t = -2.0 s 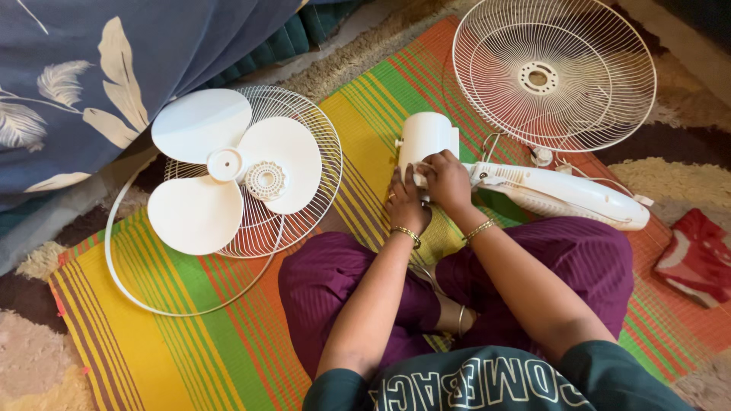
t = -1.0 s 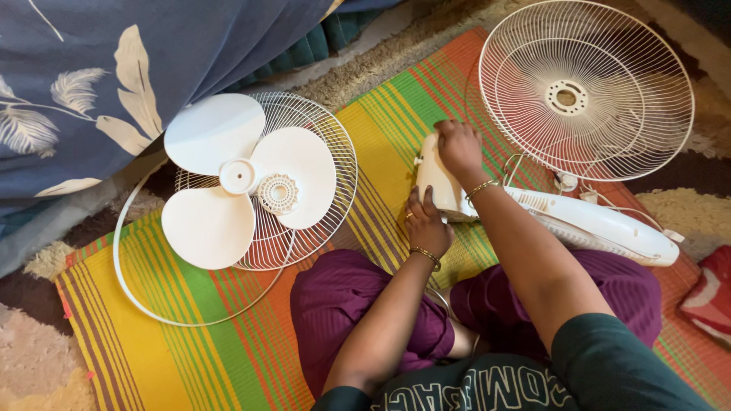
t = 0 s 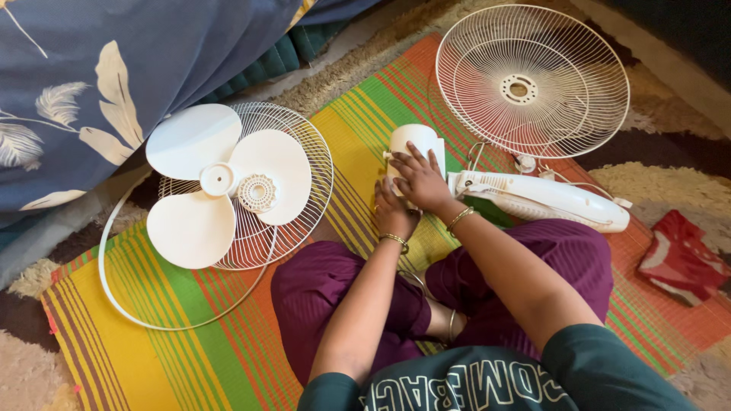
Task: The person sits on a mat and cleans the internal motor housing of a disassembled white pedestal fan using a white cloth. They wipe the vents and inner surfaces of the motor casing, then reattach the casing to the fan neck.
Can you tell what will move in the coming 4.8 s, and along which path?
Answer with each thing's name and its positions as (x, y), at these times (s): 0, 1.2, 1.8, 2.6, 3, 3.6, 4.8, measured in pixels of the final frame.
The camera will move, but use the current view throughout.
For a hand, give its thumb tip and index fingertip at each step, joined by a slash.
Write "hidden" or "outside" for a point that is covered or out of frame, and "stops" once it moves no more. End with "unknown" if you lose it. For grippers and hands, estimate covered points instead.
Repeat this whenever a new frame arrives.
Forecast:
white fan body with motor housing: (493, 187) (506, 191) (500, 189) (501, 191) stops
small white cloth: (392, 166) (453, 179) hidden hidden hidden hidden hidden
left hand: (419, 208)/(383, 175) (400, 210)/(376, 188) (395, 209)/(380, 195) (403, 205)/(388, 196) (407, 197)/(385, 190) (399, 189)/(388, 183) (397, 187)/(389, 180)
right hand: (396, 181)/(393, 161) (454, 184)/(456, 171) (452, 191)/(449, 165) (445, 199)/(451, 171) (446, 214)/(445, 182) (455, 212)/(441, 182) (427, 176)/(419, 168)

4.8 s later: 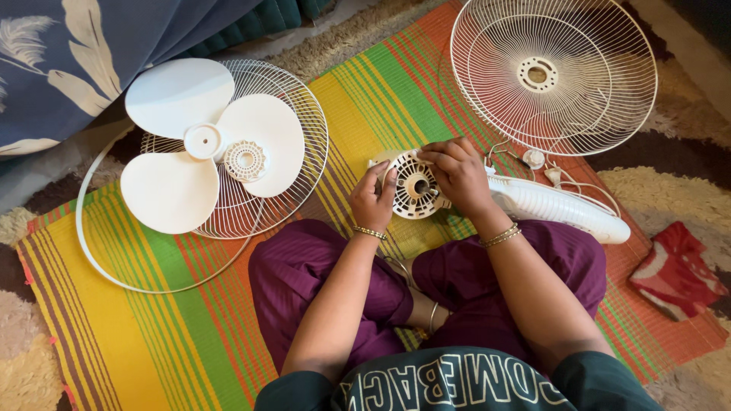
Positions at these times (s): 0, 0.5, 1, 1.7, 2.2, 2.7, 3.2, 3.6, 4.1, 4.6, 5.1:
thin metal pick: (425, 162) (442, 158) (445, 154) (446, 159) (447, 175) (446, 173) (445, 171) (444, 170) hidden hidden hidden
left hand: (396, 172)/(388, 163) (406, 176)/(383, 154) (421, 198)/(379, 148) (427, 200)/(381, 147) (426, 202)/(380, 147) (420, 198)/(377, 145) (406, 182)/(380, 143) (394, 173)/(382, 142) (387, 169)/(383, 143) stops
right hand: (429, 164)/(421, 154) (447, 159)/(443, 153) (451, 158)/(445, 150) (448, 168)/(447, 156) (443, 185)/(441, 174) (413, 191)/(406, 183) (436, 192)/(430, 187) (444, 175)/(436, 168) (406, 184)/(397, 172) (412, 190)/(401, 180) (422, 199)/(410, 195)

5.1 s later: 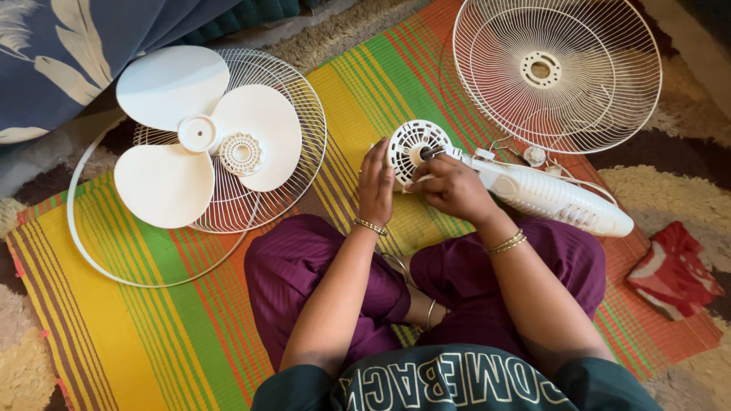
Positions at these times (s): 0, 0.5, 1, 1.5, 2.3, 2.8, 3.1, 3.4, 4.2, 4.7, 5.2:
small white cloth: hidden hidden hidden hidden hidden (430, 181) (421, 181) (412, 181) (382, 171) (398, 183) (405, 179)
thin metal pick: hidden (453, 167) (440, 169) hidden hidden hidden (428, 161) (431, 150) (458, 143) (475, 138) hidden
left hand: (388, 168)/(384, 140) (410, 177)/(383, 140) (410, 174)/(386, 140) (406, 172)/(386, 139) (393, 167)/(384, 137) (405, 174)/(401, 147) (423, 186)/(412, 179) (406, 177)/(411, 173) (371, 171)/(375, 161) (406, 183)/(404, 176) (415, 179)/(406, 173)
right hand: (425, 195)/(413, 192) (456, 183)/(449, 180) (443, 188)/(434, 184) (435, 190)/(426, 183) (444, 183)/(438, 177) (427, 174)/(424, 163) (427, 175)/(423, 166) (422, 185)/(420, 165) (440, 173)/(439, 177) (498, 133)/(494, 138) (462, 147)/(465, 154)

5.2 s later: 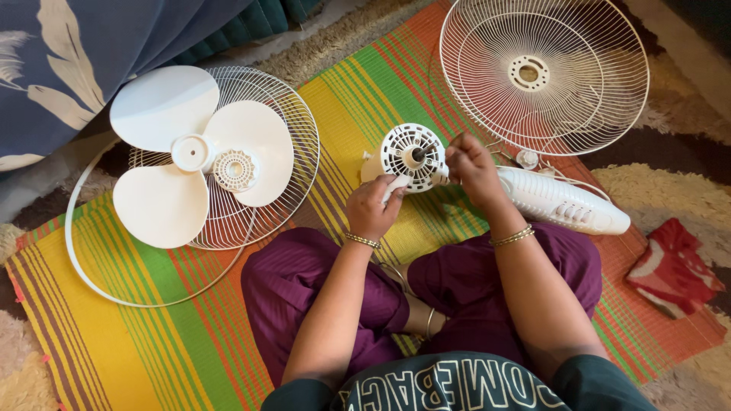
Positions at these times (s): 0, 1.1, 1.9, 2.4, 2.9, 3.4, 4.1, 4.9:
small white cloth: (395, 185) (388, 178) (398, 171) (395, 175) (396, 173) (404, 169) stops
thin metal pick: hidden hidden hidden (438, 161) (433, 163) (450, 146) (442, 157) (442, 158)
left hand: (405, 185)/(396, 179) (391, 178)/(385, 172) (400, 176)/(397, 168) (403, 174)/(392, 182) (404, 171)/(393, 180) (410, 170)/(405, 160) stops
right hand: (451, 151)/(454, 158) (462, 157)/(455, 166) (465, 144)/(468, 154) (445, 155)/(453, 164) (435, 164)/(440, 172) (447, 148)/(447, 156) (459, 145)/(455, 151) (459, 147)/(455, 154)

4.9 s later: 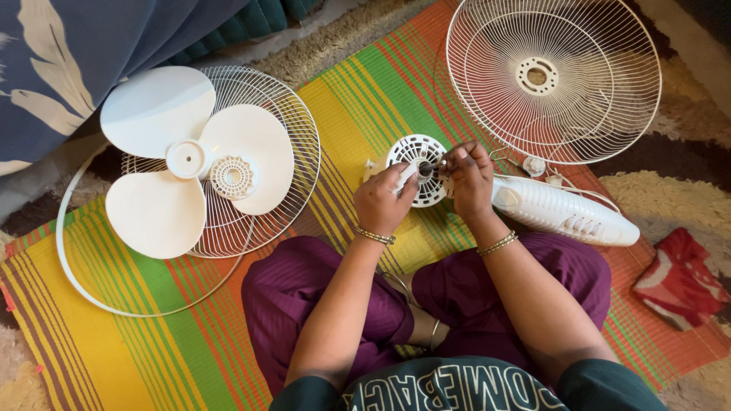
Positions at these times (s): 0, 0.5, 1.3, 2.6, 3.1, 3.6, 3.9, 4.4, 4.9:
thin metal pick: (444, 162) (442, 164) (435, 164) (443, 161) (463, 149) (482, 137) (493, 130) (510, 136) (502, 144)
left hand: (417, 174)/(411, 168) (421, 182)/(415, 176) (414, 182)/(414, 164) (417, 186)/(417, 170) (411, 188)/(416, 168) (407, 182)/(414, 161) stops
right hand: (462, 151)/(458, 157) (454, 160)/(457, 171) (430, 180)/(440, 170) (471, 130)/(460, 138) (433, 176)/(431, 184) (394, 282)/(378, 286) (489, 143)/(486, 133) (501, 138)/(506, 130) (496, 149)/(498, 136)

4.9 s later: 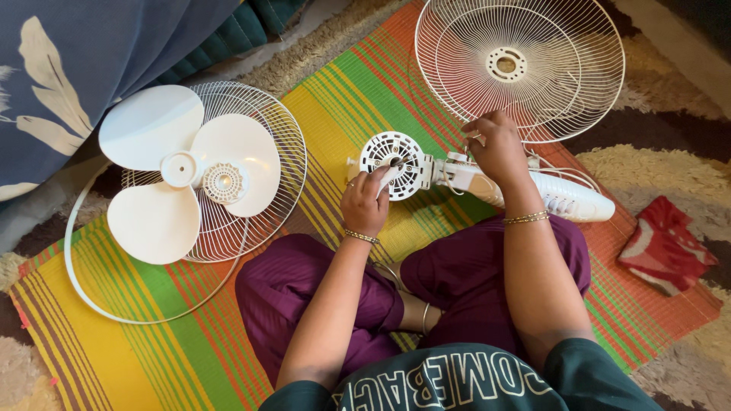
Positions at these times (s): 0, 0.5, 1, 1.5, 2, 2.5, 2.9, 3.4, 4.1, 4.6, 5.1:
small white cloth: (388, 176) (389, 176) (393, 184) (399, 185) (401, 188) (401, 192) (400, 190) (398, 189) (410, 192) (405, 189) (407, 182)
thin metal pick: (472, 137) (455, 137) hidden hidden hidden hidden hidden hidden hidden hidden hidden
left hand: (382, 184)/(385, 167) (382, 184)/(385, 167) (393, 190)/(389, 174) (400, 189)/(396, 169) (406, 194)/(393, 182) (400, 195)/(382, 164) (399, 190)/(389, 165) (384, 182)/(374, 168) (408, 201)/(406, 175) (402, 197)/(398, 187) (407, 191)/(395, 192)
right hand: (466, 143)/(467, 130) (449, 140)/(453, 134) (400, 195)/(403, 187) (408, 186)/(403, 182) (412, 195)/(404, 185) (416, 188)/(409, 182) (415, 190)/(406, 173) (417, 179)/(423, 172) (416, 181)/(418, 173) (409, 196)/(404, 184) (415, 181)/(418, 171)

